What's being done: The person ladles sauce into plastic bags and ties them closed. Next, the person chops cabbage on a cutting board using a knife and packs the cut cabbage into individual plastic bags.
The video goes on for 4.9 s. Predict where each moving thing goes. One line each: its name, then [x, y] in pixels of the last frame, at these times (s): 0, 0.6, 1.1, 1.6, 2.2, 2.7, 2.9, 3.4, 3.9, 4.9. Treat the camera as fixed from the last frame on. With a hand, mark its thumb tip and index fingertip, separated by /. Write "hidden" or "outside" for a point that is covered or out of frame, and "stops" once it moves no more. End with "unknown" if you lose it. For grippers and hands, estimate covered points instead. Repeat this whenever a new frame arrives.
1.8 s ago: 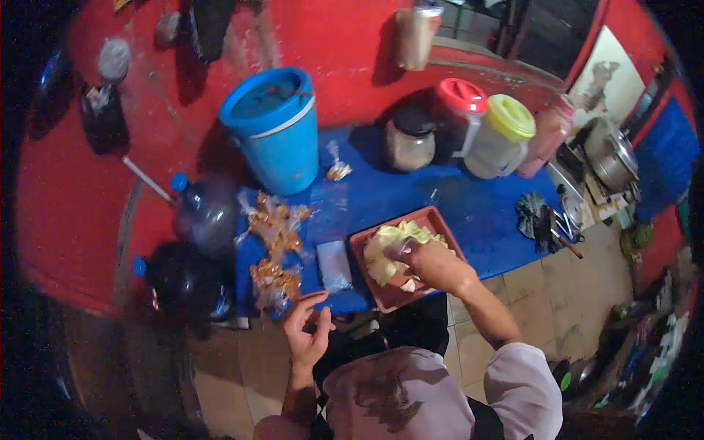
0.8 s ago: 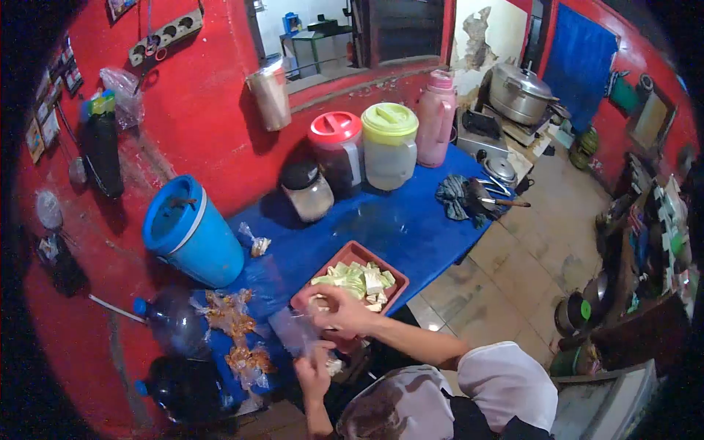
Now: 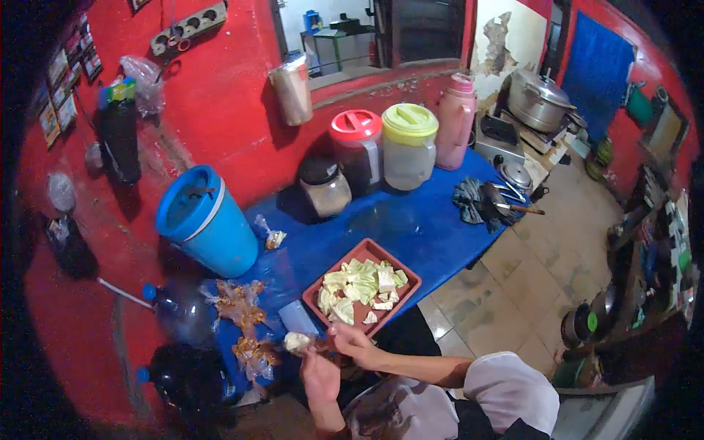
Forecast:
clear plastic bag with cabbage: [299, 343] [354, 363] [344, 360] [350, 345] [288, 233] stops
clear plastic bag: hidden hidden hidden hidden [278, 299] [305, 355] [339, 372] [353, 372] [344, 358] [356, 344]
handful of cut cabbage: hidden hidden hidden hidden hidden hidden hidden [349, 278] [348, 282] [379, 290]
left hand: [310, 352]/[318, 339] [337, 358]/[334, 354] [321, 359]/[316, 355] [310, 352]/[307, 346] [278, 301]/[278, 299] [317, 368]/[316, 370] [332, 380]/[328, 387] [342, 369]/[342, 366] [325, 330]/[332, 336] [345, 298]/[351, 306]
right hand: [332, 340]/[335, 346] [335, 343]/[336, 346] [326, 357]/[324, 353] [316, 345]/[316, 338] [285, 306]/[277, 288] [319, 384]/[324, 370] [346, 362]/[354, 360] [338, 287]/[331, 276] [351, 287]/[351, 274] [378, 295]/[374, 283]

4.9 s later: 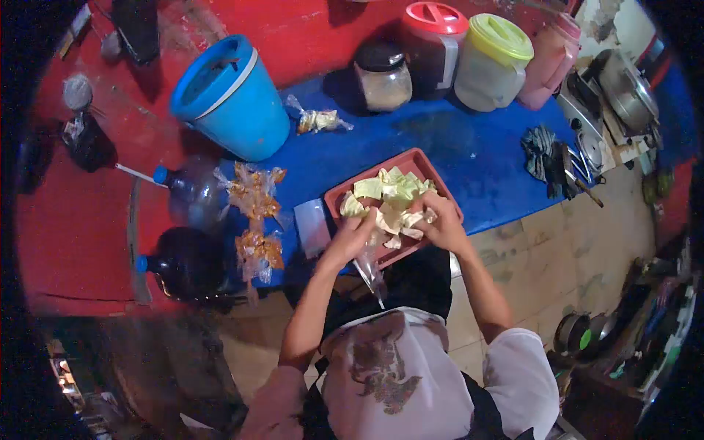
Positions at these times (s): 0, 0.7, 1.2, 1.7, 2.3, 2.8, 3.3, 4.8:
clear plastic bag: [368, 271] [336, 302] [313, 311] [298, 295] [356, 240] [337, 253] [341, 267] [347, 286]
handful of cut cabbage: [416, 218] [353, 274] [311, 308] [301, 296] [361, 236] hidden hidden hidden
small tied packet of orange sauce: hidden hidden [260, 261] [264, 273] [292, 286] [321, 297] hidden hidden
left hand: [373, 214]/[377, 225] [306, 307]/[298, 282] [292, 320]/[277, 298] [278, 312]/[265, 290] [274, 309]/[271, 299] [319, 271]/[313, 255] [330, 291]/[322, 275] [315, 294]/[313, 285]
right hand: [412, 223]/[412, 207] [322, 302]/[304, 293] [291, 319]/[287, 316] [273, 273]/[267, 266] [374, 260]/[347, 236] [306, 271]/[278, 228] [301, 271]/[316, 262] [320, 293]/[320, 287]

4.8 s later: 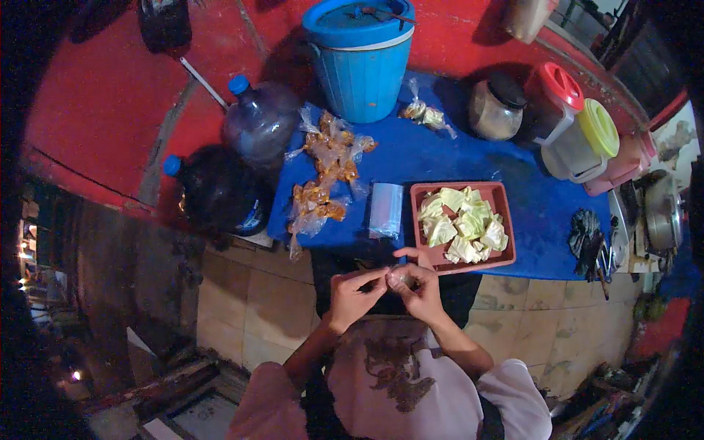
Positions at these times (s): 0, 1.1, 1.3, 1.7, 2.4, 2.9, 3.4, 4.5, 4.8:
clear plastic bag: [397, 279] [417, 122] stops
clear plastic bag: hidden hidden [380, 220] [386, 225] [404, 233] [390, 246] [406, 283] [402, 269] [382, 275]
handful of cut cabbage: hidden hidden hidden hidden [457, 199] [457, 199] [457, 199] [458, 219] [383, 265]
left hand: [382, 278]/[385, 268] [376, 219]/[374, 218] [378, 212]/[372, 217] [389, 218]/[384, 218] [377, 226]/[377, 210] [357, 225]/[358, 235] [393, 288]/[380, 291] [388, 263]/[395, 253] [371, 270]/[377, 247]
right hand: [390, 279]/[391, 273] [393, 238]/[391, 224] [397, 235]/[392, 222] [399, 234]/[394, 223] [437, 212]/[425, 227] [426, 241]/[426, 237] [390, 310]/[403, 294] [460, 221]/[463, 211] [394, 273]/[393, 259]

